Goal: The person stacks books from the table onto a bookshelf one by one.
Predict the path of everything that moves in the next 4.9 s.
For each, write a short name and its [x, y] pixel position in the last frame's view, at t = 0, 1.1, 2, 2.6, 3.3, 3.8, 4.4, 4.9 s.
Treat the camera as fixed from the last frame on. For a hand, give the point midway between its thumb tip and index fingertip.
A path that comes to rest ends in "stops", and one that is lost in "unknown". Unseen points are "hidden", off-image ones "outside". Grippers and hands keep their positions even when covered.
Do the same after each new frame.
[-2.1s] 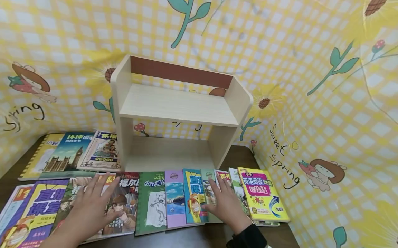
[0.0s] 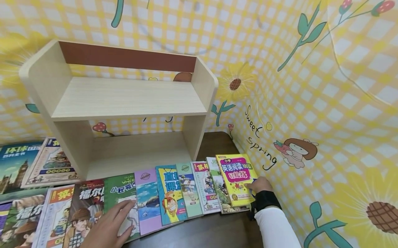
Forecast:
yellow English reading book: [239, 179] [238, 181] [205, 196] [163, 218] [148, 223] [140, 213] [126, 183] [115, 156]
left hand: [133, 215] [137, 213] [131, 212] [116, 207] [109, 213] [98, 208] [85, 194] [76, 174]
right hand: [244, 186] [244, 184] [216, 190] [180, 197] [167, 196] [170, 178] [183, 159] [172, 162]

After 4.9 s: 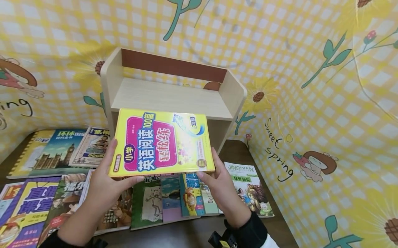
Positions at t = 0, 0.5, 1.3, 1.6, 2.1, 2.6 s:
yellow English reading book: [163, 141] [168, 126] [172, 113] [171, 108] [172, 102] [175, 98]
left hand: [125, 155] [134, 133] [143, 118] [141, 115] [145, 110] [149, 106]
right hand: [199, 156] [201, 141] [199, 123] [197, 118] [193, 114] [194, 113]

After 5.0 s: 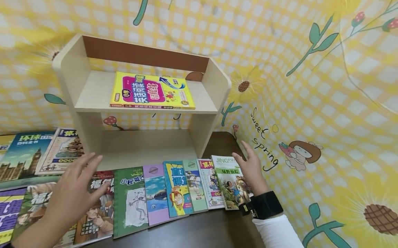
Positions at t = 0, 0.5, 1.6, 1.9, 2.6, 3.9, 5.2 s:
green and white JINGDIAN book: [232, 182] [232, 182] [234, 180] [235, 180] [230, 181] [170, 211] [150, 206]
left hand: [101, 168] [105, 198] [111, 210] [111, 210] [139, 195] [133, 185] [115, 198]
right hand: [231, 146] [240, 169] unknown

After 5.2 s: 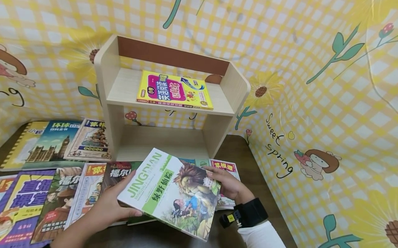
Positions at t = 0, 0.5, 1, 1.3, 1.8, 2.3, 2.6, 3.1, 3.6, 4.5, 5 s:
green and white JINGDIAN book: [171, 193] [165, 172] [160, 163] [161, 162] [164, 158] [167, 158] [167, 156] [165, 150] [164, 145] [165, 142] [166, 142]
left hand: [133, 187] [128, 179] [126, 172] [129, 169] [138, 163] [144, 162] [145, 163] [139, 158] [141, 154] [143, 151] [143, 149]
right hand: [199, 169] [199, 163] [187, 170] [188, 168] [185, 164] [186, 162] [184, 161] [179, 158] [180, 155] [183, 151] [185, 150]

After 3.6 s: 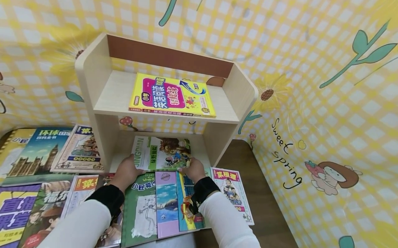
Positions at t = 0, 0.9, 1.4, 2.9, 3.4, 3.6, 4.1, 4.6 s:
green and white JINGDIAN book: [162, 153] [163, 148] [164, 148] [168, 162] stops
left hand: [136, 164] [139, 160] [139, 158] [118, 212] [124, 219] [129, 216] [160, 203] [166, 201]
right hand: [179, 163] [183, 159] [184, 157] [234, 205] [232, 207] [231, 208] [232, 207] [239, 200]

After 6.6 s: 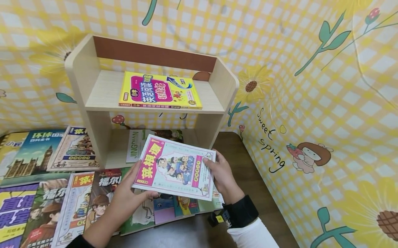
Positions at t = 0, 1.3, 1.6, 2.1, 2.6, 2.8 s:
white and pink cartoon book: [175, 167] [159, 117] [162, 110] [160, 103] [158, 97] [158, 94]
left hand: [144, 173] [127, 124] [130, 115] [131, 110] [128, 105] [129, 102]
right hand: [203, 152] [188, 125] [189, 118] [185, 113] [183, 106] [182, 103]

